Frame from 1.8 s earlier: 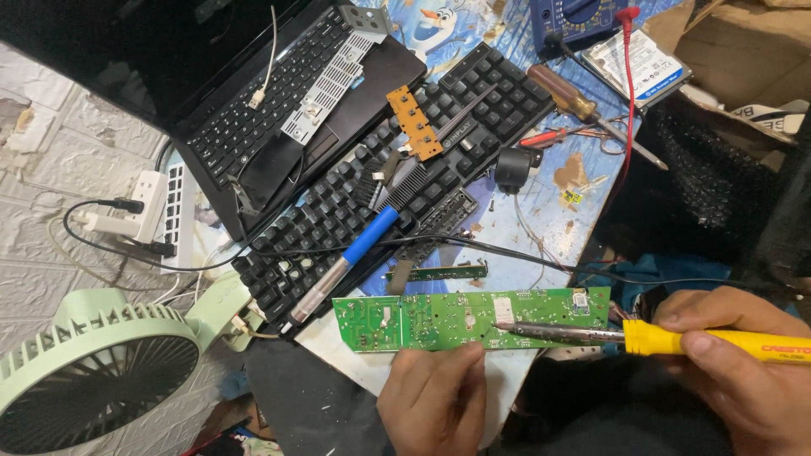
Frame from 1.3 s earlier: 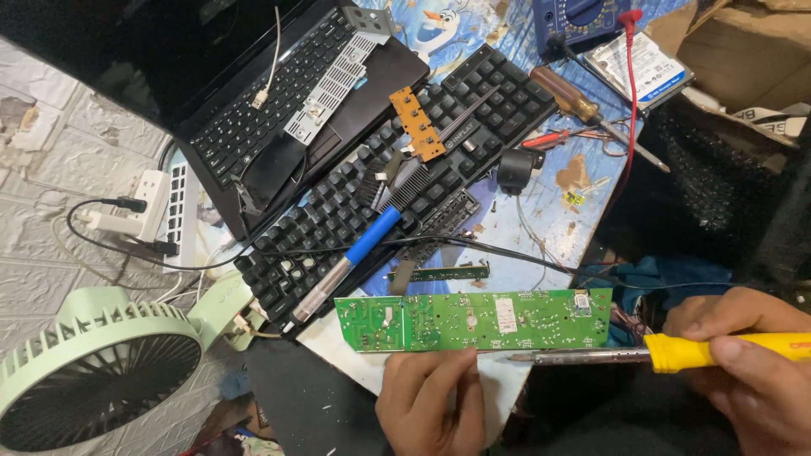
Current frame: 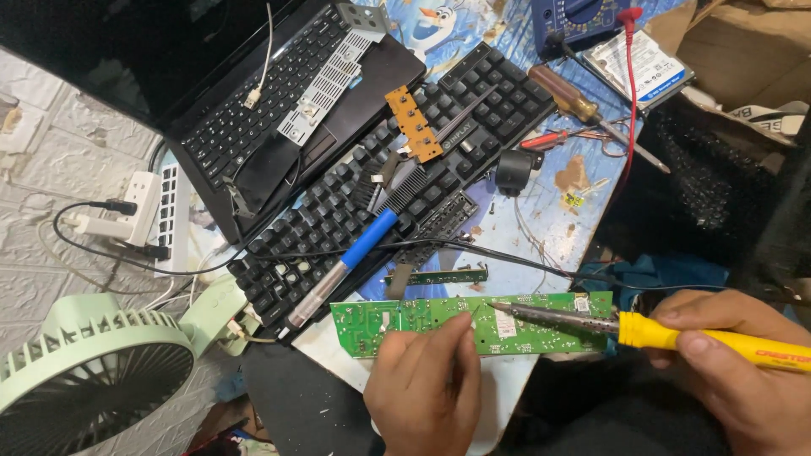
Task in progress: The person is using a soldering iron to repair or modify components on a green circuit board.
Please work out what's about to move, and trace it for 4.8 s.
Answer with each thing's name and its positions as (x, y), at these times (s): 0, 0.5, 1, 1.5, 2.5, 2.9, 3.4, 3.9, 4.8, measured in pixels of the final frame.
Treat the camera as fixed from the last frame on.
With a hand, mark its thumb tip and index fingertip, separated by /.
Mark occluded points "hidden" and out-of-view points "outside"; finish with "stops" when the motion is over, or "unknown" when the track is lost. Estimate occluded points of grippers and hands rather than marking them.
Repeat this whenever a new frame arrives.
yellow soldering iron: (639, 331) (633, 329) (632, 330) (632, 327) (629, 327) (631, 326) (631, 329) (665, 315) (692, 320)
left hand: (468, 334)/(469, 320) (470, 330)/(469, 319) (468, 330)/(469, 317) (464, 326)/(465, 314) (466, 323)/(471, 312) (465, 326)/(467, 313) (449, 357)/(449, 329) (430, 372)/(418, 320) (415, 337)/(406, 366)
right hand: (675, 333)/(661, 320) (670, 333)/(657, 318) (666, 334)/(656, 319) (667, 330)/(658, 315) (665, 329)/(655, 316) (664, 330)/(653, 315) (664, 331)/(657, 319) (711, 313)/(690, 300) (749, 325)/(726, 307)

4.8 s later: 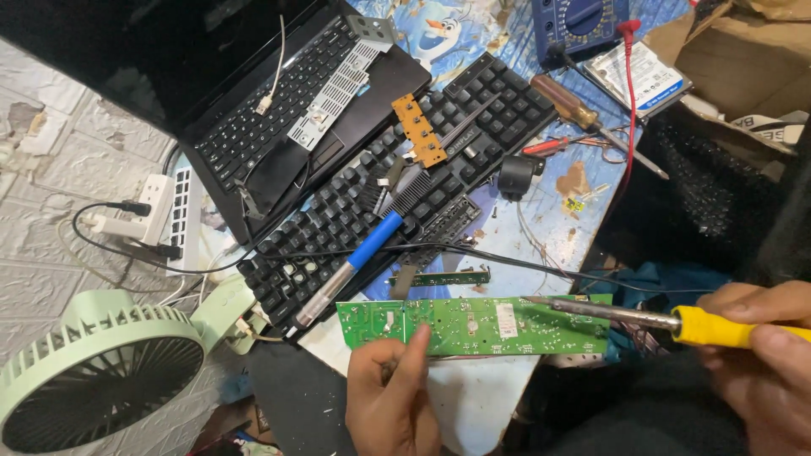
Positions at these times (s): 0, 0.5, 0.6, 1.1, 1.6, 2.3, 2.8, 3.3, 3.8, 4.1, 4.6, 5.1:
yellow soldering iron: (693, 326) (694, 319) (671, 324) (605, 337) (605, 337) (790, 276) (711, 305) (718, 326) (669, 335) (666, 335) (665, 336) (687, 327)
left hand: (420, 338)/(411, 366) (438, 352)/(436, 349) (440, 350)/(433, 340) (447, 348)/(444, 340) (446, 349)/(444, 341) (454, 354)/(453, 346) (476, 358)/(475, 356) (500, 373)/(498, 370) (495, 371)/(494, 372) (496, 374)/(493, 369) (497, 374)/(495, 369) (499, 377)/(497, 377)
right hand: (749, 331)/(727, 314) (745, 325)/(723, 307) (725, 339)/(704, 310) (640, 353)/(630, 326) (636, 353)/(626, 326) outside (760, 320)/(741, 295) (759, 315)/(737, 307) (704, 325)/(691, 314) (698, 323)/(689, 315) (697, 324)/(687, 314) (727, 318)/(709, 309)

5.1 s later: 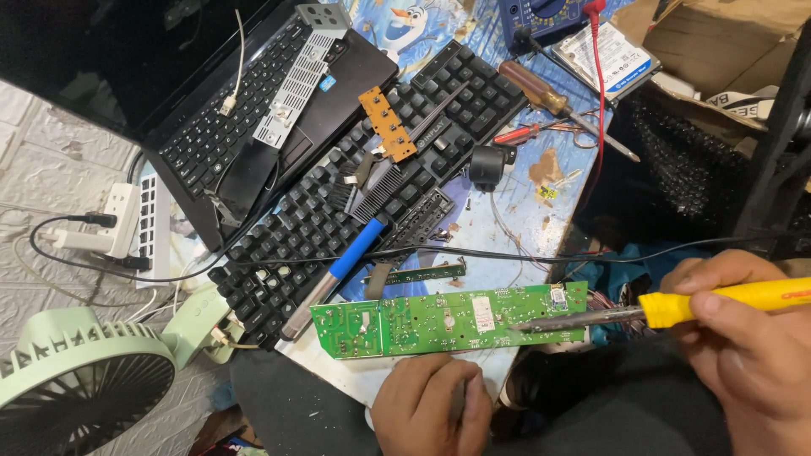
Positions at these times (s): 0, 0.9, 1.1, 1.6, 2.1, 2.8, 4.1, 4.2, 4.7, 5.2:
yellow soldering iron: (661, 309) (640, 318) (640, 317) (671, 332) (648, 331) (645, 329) (655, 325) (653, 325) stops
right hand: (700, 298)/(682, 290) (671, 306)/(659, 297) (675, 306)/(659, 298) (709, 325)/(694, 321) (680, 321)/(665, 310) (679, 320)/(664, 308) (695, 313)/(680, 306) (691, 311)/(673, 306) stops

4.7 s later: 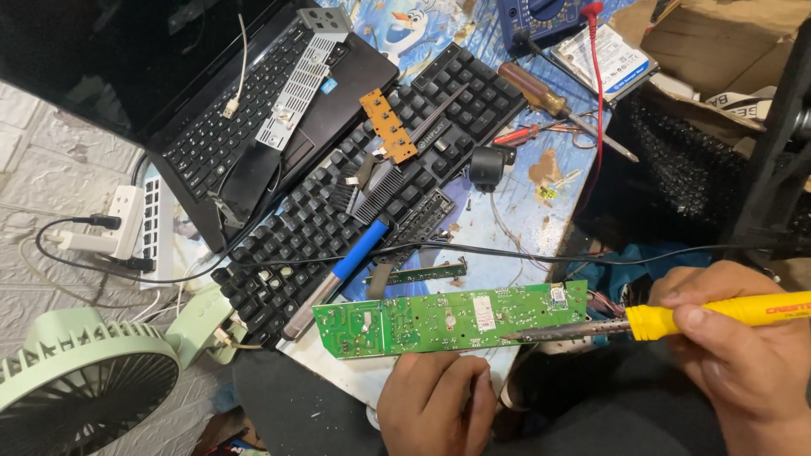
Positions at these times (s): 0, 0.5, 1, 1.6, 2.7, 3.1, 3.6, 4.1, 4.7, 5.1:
yellow soldering iron: (648, 322) (647, 322) (647, 321) (653, 318) (647, 319) (660, 313) (652, 316) (648, 317) (652, 311) (691, 313)
right hand: (683, 307)/(669, 303) (683, 308)/(670, 303) (682, 309)/(669, 302) (691, 306)/(677, 300) (682, 304)/(668, 298) (699, 300)/(683, 292) (688, 299)/(674, 295) (684, 301)/(671, 295) (690, 298)/(674, 292) (741, 303)/(710, 296)

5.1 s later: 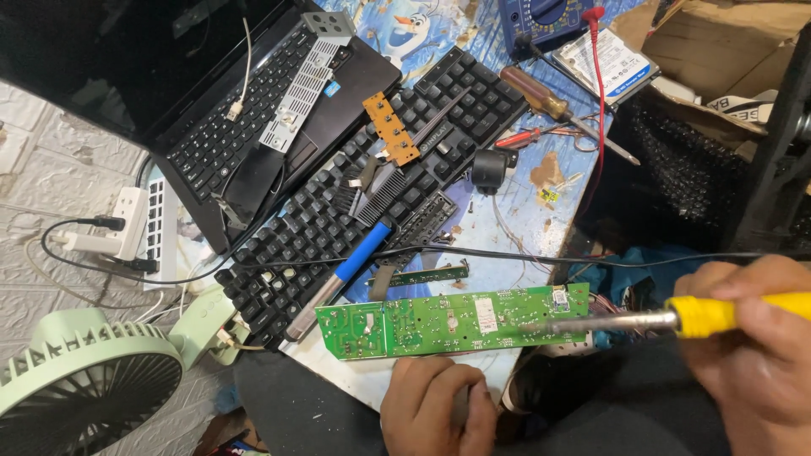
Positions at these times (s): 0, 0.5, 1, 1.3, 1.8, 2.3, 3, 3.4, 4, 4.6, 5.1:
yellow soldering iron: (693, 317) (667, 317) (657, 320) (658, 320) (666, 294) (603, 247) (597, 249) (597, 249) (605, 245) (602, 247) (599, 247)
left hand: (480, 374)/(476, 375) (493, 366)/(491, 370) (493, 363)/(491, 367) (491, 361)/(492, 368) (488, 369)/(489, 375) (488, 372)/(486, 369) (490, 370)/(488, 368) stops
right hand: (743, 306)/(712, 300) (704, 298)/(693, 298) (692, 297)/(681, 301) (692, 298)/(679, 300) (700, 269)/(687, 275) (616, 215)/(617, 224) (608, 219)/(616, 227) (605, 220)/(614, 227) (616, 213)/(620, 224) (611, 215)/(620, 225) (607, 216)/(621, 227)

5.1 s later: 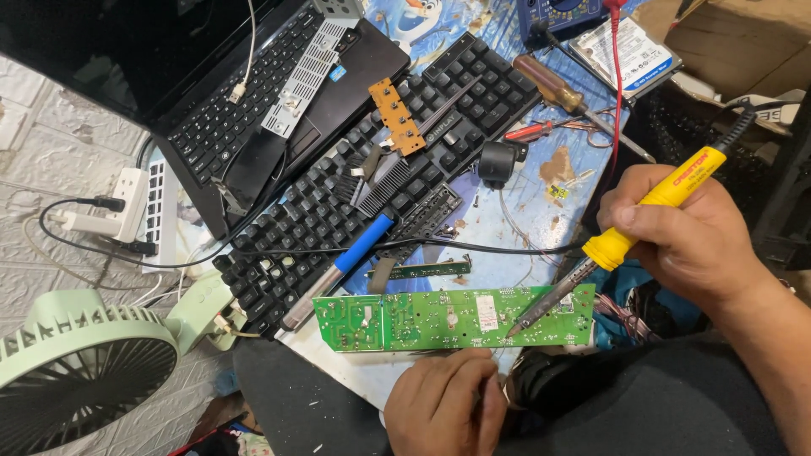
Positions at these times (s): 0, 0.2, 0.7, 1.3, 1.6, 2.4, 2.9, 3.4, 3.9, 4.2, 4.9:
yellow soldering iron: (608, 248) (608, 248) (608, 248) (619, 241) (612, 246) (610, 248) (610, 247) (616, 245) (612, 247) (613, 248) (648, 226)
left hand: (491, 370)/(493, 366) (493, 369)/(493, 366) (492, 369)/(492, 365) (495, 370)/(495, 372) (495, 368)/(495, 364) (494, 366)/(494, 365) (496, 366)/(494, 365) (500, 368)/(497, 366) (501, 366)/(496, 363) (498, 366)/(496, 366) (507, 390)/(504, 387)
right hand: (618, 216)/(633, 227) (619, 216)/(630, 228) (620, 216)/(629, 226) (631, 209)/(637, 217) (622, 212)/(631, 222) (620, 218)/(631, 227) (620, 217)/(628, 228) (627, 212)/(639, 224) (622, 217)/(631, 225) (622, 218)/(630, 227) (667, 195)/(667, 207)

